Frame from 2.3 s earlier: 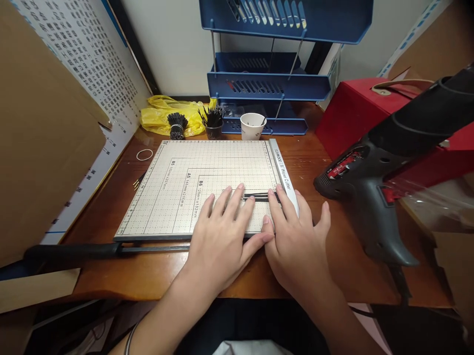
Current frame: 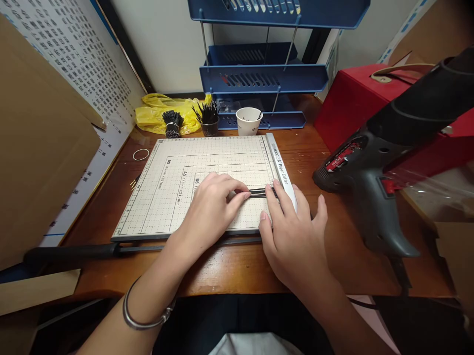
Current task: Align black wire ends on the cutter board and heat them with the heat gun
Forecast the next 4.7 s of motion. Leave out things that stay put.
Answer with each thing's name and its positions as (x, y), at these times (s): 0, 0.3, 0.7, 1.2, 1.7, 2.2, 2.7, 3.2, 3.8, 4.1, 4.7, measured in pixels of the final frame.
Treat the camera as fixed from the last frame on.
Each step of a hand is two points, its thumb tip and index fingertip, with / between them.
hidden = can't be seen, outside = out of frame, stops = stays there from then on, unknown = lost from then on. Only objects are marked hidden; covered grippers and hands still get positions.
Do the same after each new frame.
bunch of short black wires: (256, 192) (256, 192) (257, 193) (264, 192) (271, 193) (274, 192) stops
left hand: (248, 193)/(248, 197) (248, 192)/(249, 197) (247, 192)/(250, 196) (270, 210)/(265, 187) (291, 232)/(268, 190) (291, 234)/(270, 193) (290, 234)/(271, 193) (298, 248)/(271, 192) (295, 247)/(272, 192) (295, 244)/(271, 192) (300, 254)/(272, 190)
right hand: (267, 211)/(267, 187) (266, 211)/(266, 187) (266, 211)/(277, 180) (268, 212)/(267, 188) (279, 208)/(300, 176) (288, 202)/(301, 178) (285, 202)/(279, 182) (282, 210)/(280, 188) (280, 214)/(276, 192) (276, 210)/(272, 189) (269, 205)/(275, 183)

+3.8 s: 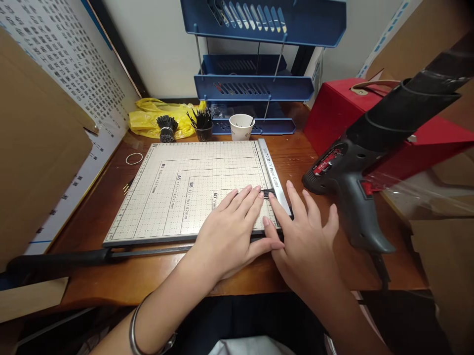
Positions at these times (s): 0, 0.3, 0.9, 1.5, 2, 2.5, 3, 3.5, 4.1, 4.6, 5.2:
bunch of short black wires: (265, 193) (264, 193) (263, 192) hidden hidden (247, 196) (250, 195) (254, 194) (255, 195) (253, 194) (250, 194)
left hand: (284, 246)/(263, 195) (284, 243)/(263, 195) (288, 253)/(263, 193) (292, 252)/(262, 190) (292, 251)/(263, 187) (268, 239)/(243, 196) (266, 234)/(245, 193) (276, 249)/(254, 198) (278, 247)/(255, 200) (277, 249)/(259, 199) (278, 240)/(261, 198)
right hand: (271, 215)/(267, 195) (267, 213)/(264, 192) (261, 207)/(266, 186) (256, 209)/(259, 186) (255, 211)/(257, 187) (259, 211)/(259, 187) (259, 210)/(260, 186) (260, 210)/(261, 188) (258, 211)/(260, 189) (258, 210)/(259, 189) (258, 211)/(256, 191)

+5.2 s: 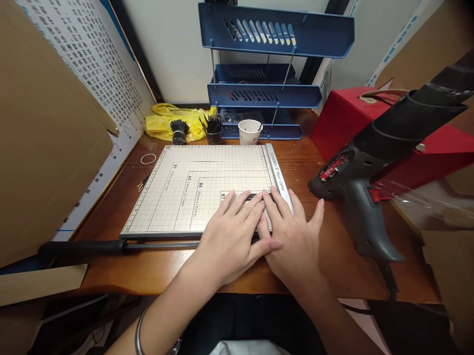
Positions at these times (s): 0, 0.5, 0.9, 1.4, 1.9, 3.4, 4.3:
bunch of short black wires: (256, 196) (259, 197) (260, 196) (261, 196) (258, 198) (269, 197) (271, 197)
left hand: (283, 241)/(267, 200) (277, 230)/(268, 203) (284, 236)/(263, 199) (287, 237)/(264, 199) (277, 231)/(255, 195) (285, 248)/(267, 197) (286, 248)/(266, 197)
right hand: (263, 213)/(262, 193) (264, 213)/(264, 191) (264, 213)/(263, 194) (265, 213)/(264, 194) (265, 214)/(264, 193) (275, 196)/(277, 179) (278, 199)/(282, 179)

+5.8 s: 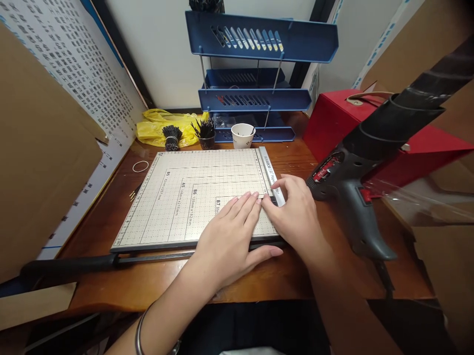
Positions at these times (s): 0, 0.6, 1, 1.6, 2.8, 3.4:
right hand: (268, 195)/(272, 189) (267, 197)/(269, 197) (276, 208)/(272, 198) (271, 199)/(269, 198) (279, 186)/(275, 182) (270, 191)/(275, 175)

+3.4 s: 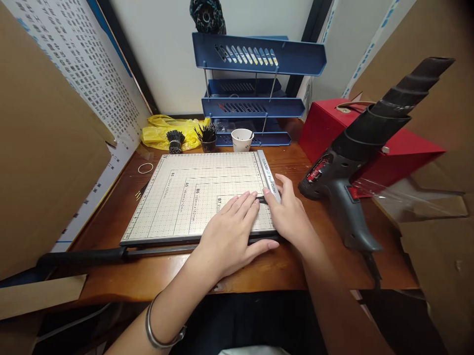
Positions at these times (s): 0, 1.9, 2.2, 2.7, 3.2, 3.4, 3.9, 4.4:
left hand: (281, 246)/(258, 201) (272, 239)/(252, 197) stops
right hand: (267, 190)/(272, 176) (339, 200)/(340, 187) (342, 190)/(346, 179) (339, 207)/(354, 185) (268, 205)/(263, 192) (267, 206)/(261, 200) (267, 192)/(266, 196) (266, 193)/(267, 197)

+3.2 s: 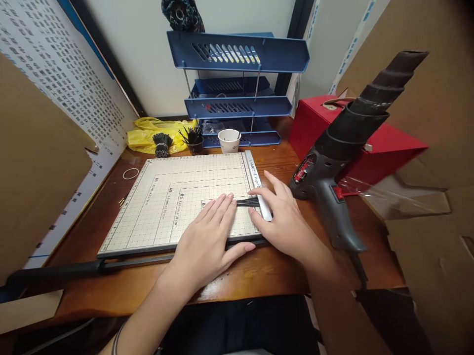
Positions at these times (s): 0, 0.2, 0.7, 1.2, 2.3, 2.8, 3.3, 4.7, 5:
right hand: (252, 209)/(248, 195) (252, 210)/(247, 203) (252, 195)/(251, 200) (252, 196)/(253, 200) (253, 208)/(250, 201) (249, 194)/(251, 200) (259, 210)/(253, 200) (253, 194)/(254, 174) (254, 205)/(257, 178)

